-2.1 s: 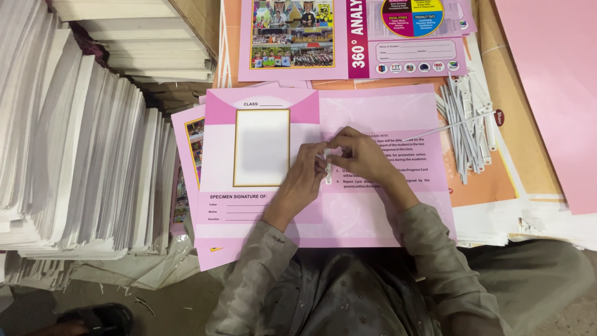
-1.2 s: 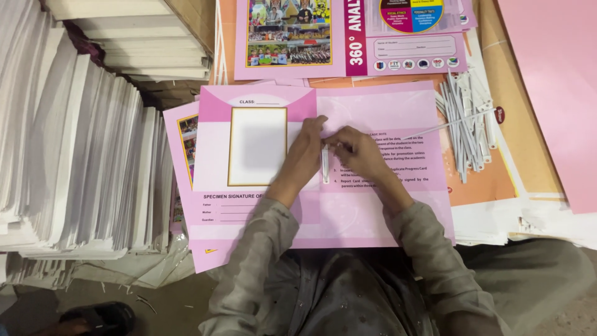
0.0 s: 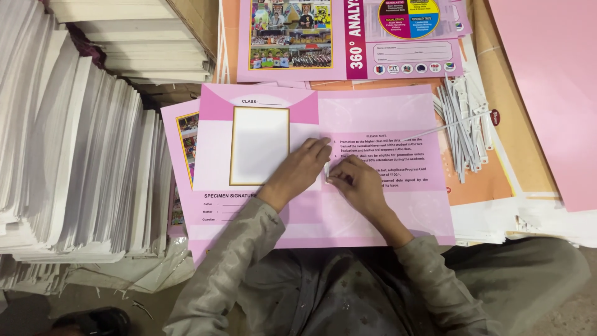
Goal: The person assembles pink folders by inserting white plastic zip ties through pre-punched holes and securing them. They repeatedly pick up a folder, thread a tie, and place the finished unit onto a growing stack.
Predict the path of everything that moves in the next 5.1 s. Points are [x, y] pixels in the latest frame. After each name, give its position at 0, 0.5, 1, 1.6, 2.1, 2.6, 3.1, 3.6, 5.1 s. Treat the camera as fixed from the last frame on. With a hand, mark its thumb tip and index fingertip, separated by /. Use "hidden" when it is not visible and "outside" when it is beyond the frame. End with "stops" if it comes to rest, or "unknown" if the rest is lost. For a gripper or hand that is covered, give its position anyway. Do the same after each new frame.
pink printed folder: [318, 166] [318, 166] [318, 166] [318, 166] [318, 166] [318, 166] [318, 166] [319, 165] [319, 181]
white plastic fastener bar: [327, 166] [328, 162] [331, 163] [327, 160] [326, 159] [326, 161] [327, 160] [323, 152] [316, 172]
left hand: [322, 162]/[326, 148] [318, 156]/[327, 145] [327, 156]/[329, 140] [324, 178]/[327, 169] [324, 178]/[328, 167] [325, 181]/[327, 165] [321, 176]/[324, 157] [318, 134]/[310, 117] [203, 218]/[178, 189]
right hand: [329, 181]/[333, 175] [331, 173]/[336, 171] [330, 160]/[337, 155] [334, 159]/[333, 159] [335, 158]/[332, 154] [335, 159]/[332, 155] [332, 171]/[334, 162] [323, 184]/[331, 173] [474, 147]/[457, 129]

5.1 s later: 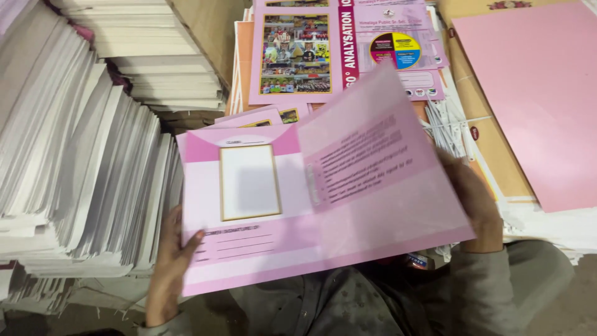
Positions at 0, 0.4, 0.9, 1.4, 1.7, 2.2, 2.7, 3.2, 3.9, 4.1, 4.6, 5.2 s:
pink printed folder: [315, 191] [266, 188] [271, 188] [258, 216] [256, 178] [309, 173] [303, 123] [125, 211] [193, 212] [193, 221] [188, 215] [192, 215]
stack of pink folders: [257, 119] [257, 119] [268, 186] [262, 213] [254, 154] [313, 149] [307, 115] [129, 210] [201, 209] [200, 219] [197, 215] [193, 217]
left hand: [208, 229]/[186, 203] [209, 215]/[207, 204] [240, 182]/[222, 160] [212, 209]/[200, 191] [227, 218]/[210, 192] [272, 190]/[268, 187] [256, 176]/[246, 163] [158, 274]/[157, 262] [216, 245]/[211, 238] [213, 251]/[205, 246] [202, 241]/[191, 238] [152, 208]/[137, 208]
right hand: [449, 160]/[435, 146] [276, 215]/[274, 180] [293, 170]/[321, 141] [293, 182]/[291, 161] [346, 185]/[350, 148] [355, 177]/[357, 168] [337, 172]/[338, 163] [163, 236]/[166, 229] [242, 319]/[231, 279] [251, 318]/[238, 288] [253, 322]/[242, 297] [337, 156]/[340, 130]

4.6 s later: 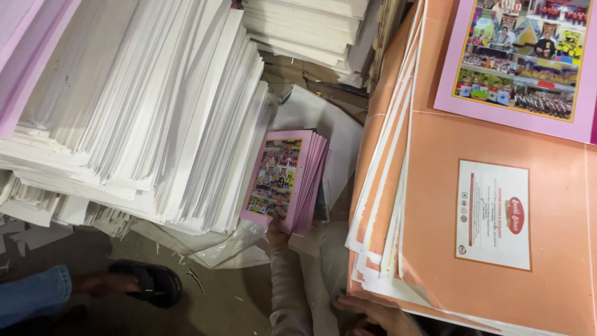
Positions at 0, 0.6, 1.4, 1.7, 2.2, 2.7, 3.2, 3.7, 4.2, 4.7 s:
pink printed folder: [277, 177] [297, 188] [297, 188] [297, 188] [297, 188] [297, 188] [297, 188] hidden hidden hidden
stack of pink folders: [285, 179] [302, 192] [302, 192] [302, 192] [302, 192] [302, 192] [302, 192] hidden hidden hidden
pink printed folder: [527, 65] [527, 65] [456, 159] [409, 196] [555, 181] [554, 206] [493, 190] [480, 198] [459, 195] [491, 202]
left hand: [287, 209]/[276, 203] [279, 180]/[257, 172] [391, 208]/[361, 196] [300, 230]/[253, 224] [518, 292]/[496, 215] [524, 230]/[523, 202] outside/[530, 315] [552, 170]/[559, 136] [467, 154]/[445, 109] [435, 192]/[422, 174]
right hand: [355, 330]/[345, 298] [548, 188]/[572, 155] [437, 263]/[452, 210] [409, 301]/[416, 267] [541, 257]/[542, 230] [567, 277]/outside [524, 283]/[530, 241] [527, 287]/[527, 254] outside outside

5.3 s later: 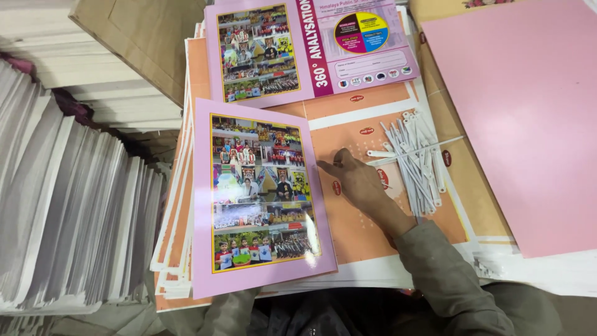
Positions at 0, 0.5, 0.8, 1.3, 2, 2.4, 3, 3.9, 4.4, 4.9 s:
pink printed folder: [261, 194] [264, 188] [264, 188] [267, 187] [262, 187] [257, 188] [260, 185] [301, 197] [324, 185] [321, 188]
thin white plastic tie: hidden hidden hidden [342, 210] [325, 207] [314, 203] [334, 180] [328, 176] [325, 174] [326, 179]
left hand: [267, 201]/[274, 175] [271, 203]/[274, 175] [273, 205]/[274, 175] [276, 207]/[275, 175] [269, 217]/[264, 182] [270, 217]/[262, 182] [279, 209]/[268, 175] [321, 190]/[309, 156] [321, 171]/[304, 147] [320, 155]/[314, 133]
right hand: [341, 178]/[320, 163] [334, 183]/[318, 165] [335, 183]/[317, 164] [324, 177]/[318, 161] [335, 199]/[320, 186] [317, 224]/[321, 220] [328, 195]/[325, 192] [345, 183]/[342, 159] [406, 172]/[409, 161] [336, 209]/[327, 193]

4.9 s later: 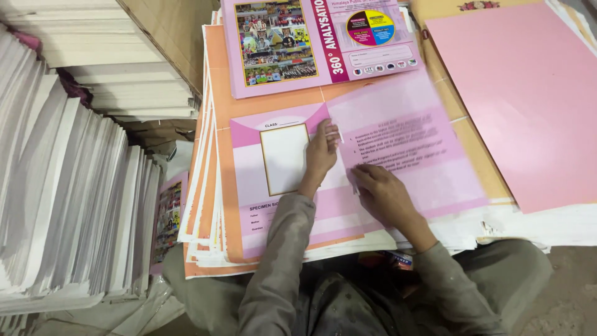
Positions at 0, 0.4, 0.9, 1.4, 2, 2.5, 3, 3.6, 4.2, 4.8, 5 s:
pink printed folder: [343, 168] [343, 166] [343, 166] [271, 194] [289, 201] [295, 198] stops
thin white plastic tie: [346, 161] [347, 158] [349, 158] [285, 183] [302, 183] [304, 187] stops
white plastic fastener bar: hidden hidden hidden hidden [454, 145] [311, 180] [309, 185] [304, 185] stops
left hand: [334, 141]/[330, 119] [345, 142]/[338, 118] [348, 144]/[342, 131] [280, 172]/[275, 159] [298, 173]/[295, 159] [299, 170]/[301, 164] [297, 169]/[303, 159] [306, 203]/[303, 198] stops
right hand: [363, 184]/[355, 168] [357, 174]/[356, 171] [355, 174]/[355, 169] [453, 144]/[453, 140] [464, 143]/[466, 144] [322, 192]/[316, 180] [317, 195]/[312, 185] [310, 189]/[306, 181] [309, 188]/[306, 180] [307, 188]/[307, 186] [307, 188]/[306, 186]

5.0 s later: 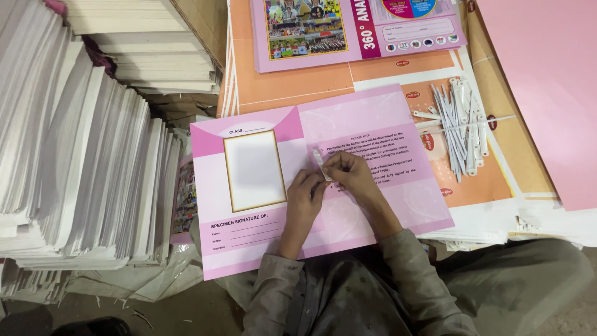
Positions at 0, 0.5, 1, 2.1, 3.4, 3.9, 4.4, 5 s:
pink printed folder: [315, 179] [317, 154] stops
thin white plastic tie: [321, 170] [320, 147] [325, 142] [324, 142] [324, 142] [326, 143] [326, 152] [327, 143]
white plastic fastener bar: [322, 165] [321, 144] [326, 150] stops
left hand: [326, 183]/[322, 179] [316, 164]/[312, 136] [318, 154]/[317, 123] [320, 156]/[324, 121] [318, 152]/[325, 126] [317, 140]/[322, 118] [324, 137]/[318, 118] [320, 141]/[320, 121]
right hand: [327, 170]/[326, 167] [325, 153]/[324, 147] [331, 144]/[328, 133] [324, 132]/[325, 130] [326, 145]/[327, 129] [325, 138]/[328, 131] [328, 166]/[332, 160] [325, 156]/[335, 142]

